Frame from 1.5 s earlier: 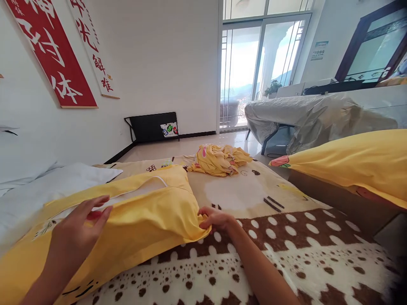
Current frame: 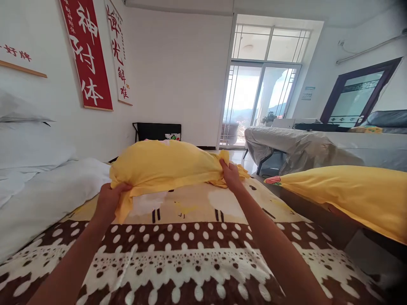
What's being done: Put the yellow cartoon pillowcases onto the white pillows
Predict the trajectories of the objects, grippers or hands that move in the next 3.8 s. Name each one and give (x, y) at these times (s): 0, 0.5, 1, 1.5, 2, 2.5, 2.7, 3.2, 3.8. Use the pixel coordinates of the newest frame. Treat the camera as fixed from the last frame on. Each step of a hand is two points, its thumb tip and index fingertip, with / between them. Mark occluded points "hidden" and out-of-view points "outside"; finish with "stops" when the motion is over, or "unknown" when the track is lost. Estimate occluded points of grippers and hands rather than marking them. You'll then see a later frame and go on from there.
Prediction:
pillow in yellow rabbit pillowcase: (169, 165) (173, 205) (173, 203) (170, 207) (169, 207) (171, 206) stops
right hand: (214, 166)/(213, 173) (223, 224)/(225, 227) (212, 216)/(212, 218) (221, 228)/(222, 232) (222, 231)/(225, 237) (209, 208)/(209, 217) (211, 207)/(211, 214) (214, 199)/(213, 196) (193, 202)/(194, 192)

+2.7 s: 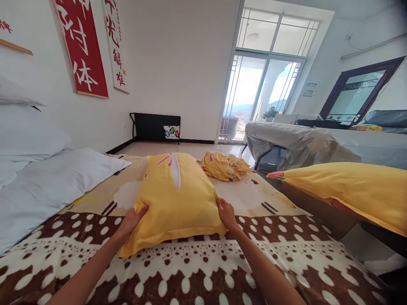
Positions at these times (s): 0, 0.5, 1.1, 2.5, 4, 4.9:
left hand: (150, 205)/(150, 209) (141, 201)/(136, 193) (166, 200)/(163, 189) unknown
right hand: (216, 200)/(215, 207) (219, 192)/(218, 189) (198, 195)/(199, 185) (220, 211)/(222, 200) (188, 226)/(188, 229) (203, 228)/(201, 226)

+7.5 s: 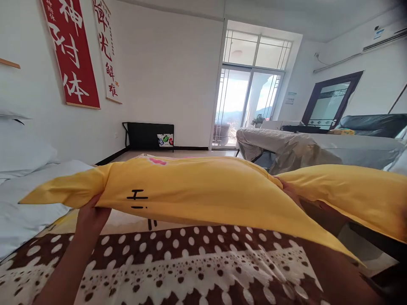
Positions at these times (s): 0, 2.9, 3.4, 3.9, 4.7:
pillow in yellow rabbit pillowcase: hidden (178, 229) (169, 227) (171, 232) (173, 243)

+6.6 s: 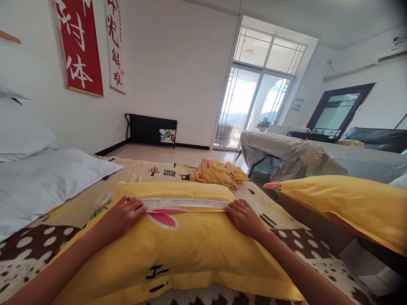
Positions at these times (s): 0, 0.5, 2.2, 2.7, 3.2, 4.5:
pillow in yellow rabbit pillowcase: (178, 239) (178, 238) (163, 240) stops
left hand: (137, 211)/(144, 214) (128, 207)/(134, 209) (116, 212)/(124, 208) (120, 214)/(126, 210) (120, 212)/(123, 215) (114, 210)/(115, 213)
right hand: (228, 212)/(226, 213) (225, 210)/(222, 214) (130, 212)/(130, 213) (127, 214)/(129, 213) (129, 211)/(130, 214) (150, 208)/(146, 209)

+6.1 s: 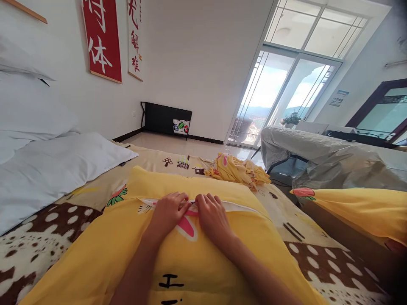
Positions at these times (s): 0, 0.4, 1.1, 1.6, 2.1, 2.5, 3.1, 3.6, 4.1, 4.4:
pillow in yellow rabbit pillowcase: (184, 237) (186, 238) (193, 237) (204, 231) (201, 227) (198, 225) stops
left hand: (189, 203)/(188, 203) (189, 204)/(188, 208) (188, 202)/(186, 209) (230, 211)/(231, 210) (232, 212)/(233, 215) (228, 214)/(232, 215) (230, 213)/(233, 216) (229, 213)/(234, 216) stops
right hand: (202, 205)/(197, 207) (213, 206)/(209, 209) (238, 207)/(235, 211) (247, 212)/(242, 218) (254, 213)/(250, 218) (261, 215)/(260, 222) (256, 219)/(258, 225) (267, 224)/(269, 231) (274, 227)/(278, 232) (275, 228)/(279, 233)

